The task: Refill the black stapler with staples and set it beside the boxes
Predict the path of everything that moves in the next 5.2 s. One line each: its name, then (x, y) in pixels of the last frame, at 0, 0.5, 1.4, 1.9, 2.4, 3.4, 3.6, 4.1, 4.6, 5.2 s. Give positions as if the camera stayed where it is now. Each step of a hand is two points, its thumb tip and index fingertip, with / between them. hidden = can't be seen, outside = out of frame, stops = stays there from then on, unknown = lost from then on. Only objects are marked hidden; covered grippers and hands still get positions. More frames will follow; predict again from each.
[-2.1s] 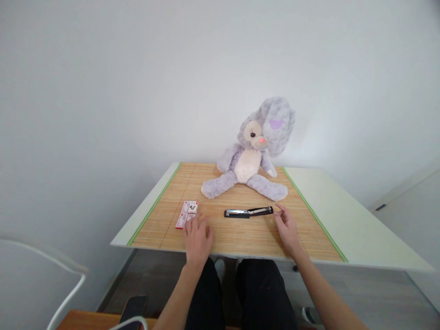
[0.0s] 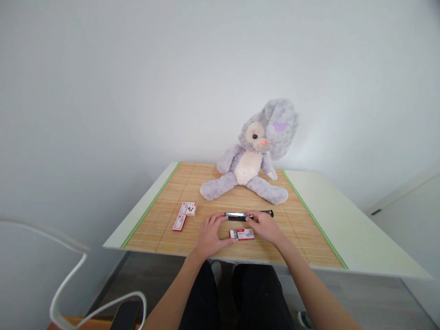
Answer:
red and white staple box: (243, 235) (241, 234) (232, 233) (235, 234) (235, 233) (239, 233) (240, 233) (236, 233) stops
left hand: (235, 241)/(230, 220) (236, 243)/(231, 219) (234, 241)/(232, 229) (234, 240)/(231, 230) (234, 241)/(231, 230) (235, 240)/(231, 229) (234, 240)/(230, 229) (233, 241)/(231, 230) (228, 222)/(226, 212) (229, 224)/(229, 216)
right hand: (246, 219)/(247, 217) (240, 218)/(241, 217) (231, 233)/(235, 231) (239, 232)/(240, 233) (237, 231)/(238, 232) (246, 234)/(247, 236) (250, 237)/(250, 231) (243, 240)/(240, 232) (237, 235)/(234, 234) (238, 217)/(237, 218)

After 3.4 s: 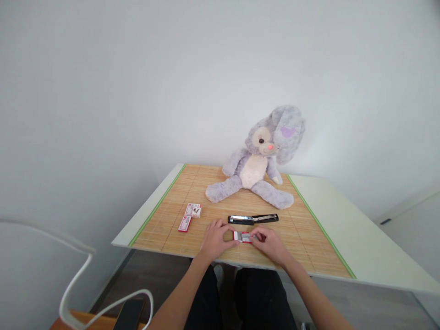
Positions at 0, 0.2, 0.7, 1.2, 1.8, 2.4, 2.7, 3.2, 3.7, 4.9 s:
black stapler: (253, 219) (253, 219) (253, 219) (253, 219) (248, 220) (247, 221) (247, 220) (254, 220) (251, 219) (243, 219)
left hand: (240, 244)/(236, 232) (239, 243)/(235, 232) (238, 244)/(237, 233) (233, 225)/(232, 215) stops
right hand: (251, 238)/(252, 240) (256, 241)/(255, 235) (248, 243)/(245, 236) (242, 238)/(239, 237) (243, 220)/(243, 221) (249, 225)/(249, 225) (242, 226)/(243, 226) (277, 207)/(275, 207) (270, 207)/(265, 209) (244, 223)/(243, 217)

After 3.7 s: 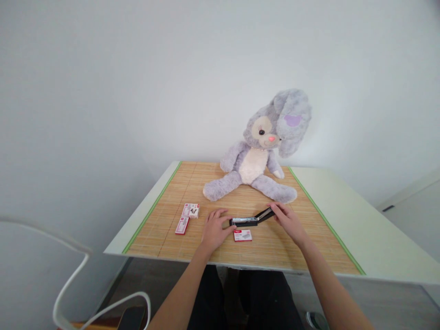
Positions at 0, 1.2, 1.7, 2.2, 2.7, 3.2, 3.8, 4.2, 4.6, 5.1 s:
black stapler: (253, 219) (244, 219) (257, 222) (254, 225) (251, 227) stops
red and white staple box: (186, 210) (186, 210) (186, 210) (186, 210) (186, 210) (186, 210) (187, 210) (187, 210) (226, 226) (240, 233)
left hand: (235, 227)/(235, 219) (235, 225)/(235, 217) (238, 229)/(237, 216) (243, 235)/(240, 222) (247, 247)/(243, 227) (250, 250)/(244, 225) (190, 211)/(184, 209) (192, 210)/(187, 207) (228, 230)/(222, 219) (239, 231)/(239, 232)
right hand: (273, 205)/(268, 207) (245, 223)/(245, 217) (255, 228)/(256, 217) (252, 242)/(255, 223) (254, 246)/(254, 233) (253, 246)/(253, 231) (254, 248)/(254, 224) stops

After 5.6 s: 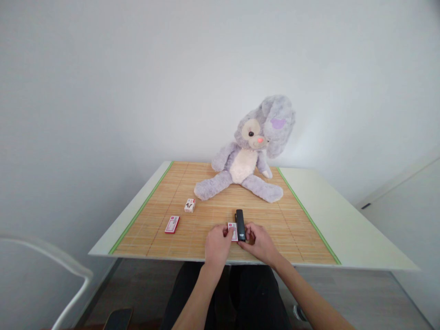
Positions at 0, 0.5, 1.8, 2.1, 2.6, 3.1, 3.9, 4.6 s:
red and white staple box: (172, 225) (172, 225) (231, 228) stops
small white box with dark picture: (190, 205) (190, 205) (190, 205) (190, 205) (190, 205) (195, 208) (226, 214) (231, 216)
left hand: (233, 228)/(230, 233) (232, 226)/(231, 232) (232, 230)/(228, 223) (229, 227)/(230, 227) (216, 222)/(215, 221) (199, 207)/(195, 208) (224, 213)/(222, 212) (224, 213)/(224, 212)
right hand: (241, 243)/(246, 238) (239, 242)/(247, 236) (239, 244)/(244, 231) (238, 242)/(246, 236) (238, 243)/(244, 232) (238, 244)/(244, 231) (237, 243)/(246, 235) (237, 243)/(243, 223)

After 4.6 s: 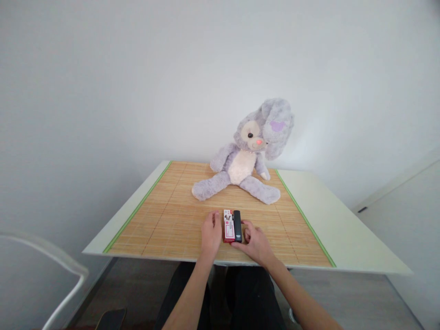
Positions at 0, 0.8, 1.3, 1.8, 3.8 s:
black stapler: (238, 226) (253, 226) (286, 230) (287, 228) hidden
red and white staple box: (230, 230) (247, 230) (280, 234) stops
small white box with dark picture: (228, 216) (242, 216) (272, 220) stops
left hand: (222, 213)/(221, 213) (245, 229)/(238, 213) (278, 237)/(273, 214) (268, 234)/(267, 215) (274, 238)/(273, 222)
right hand: (234, 244)/(240, 224) (251, 243)/(253, 237) (283, 246)/(282, 239) (285, 246)/(284, 238) unknown

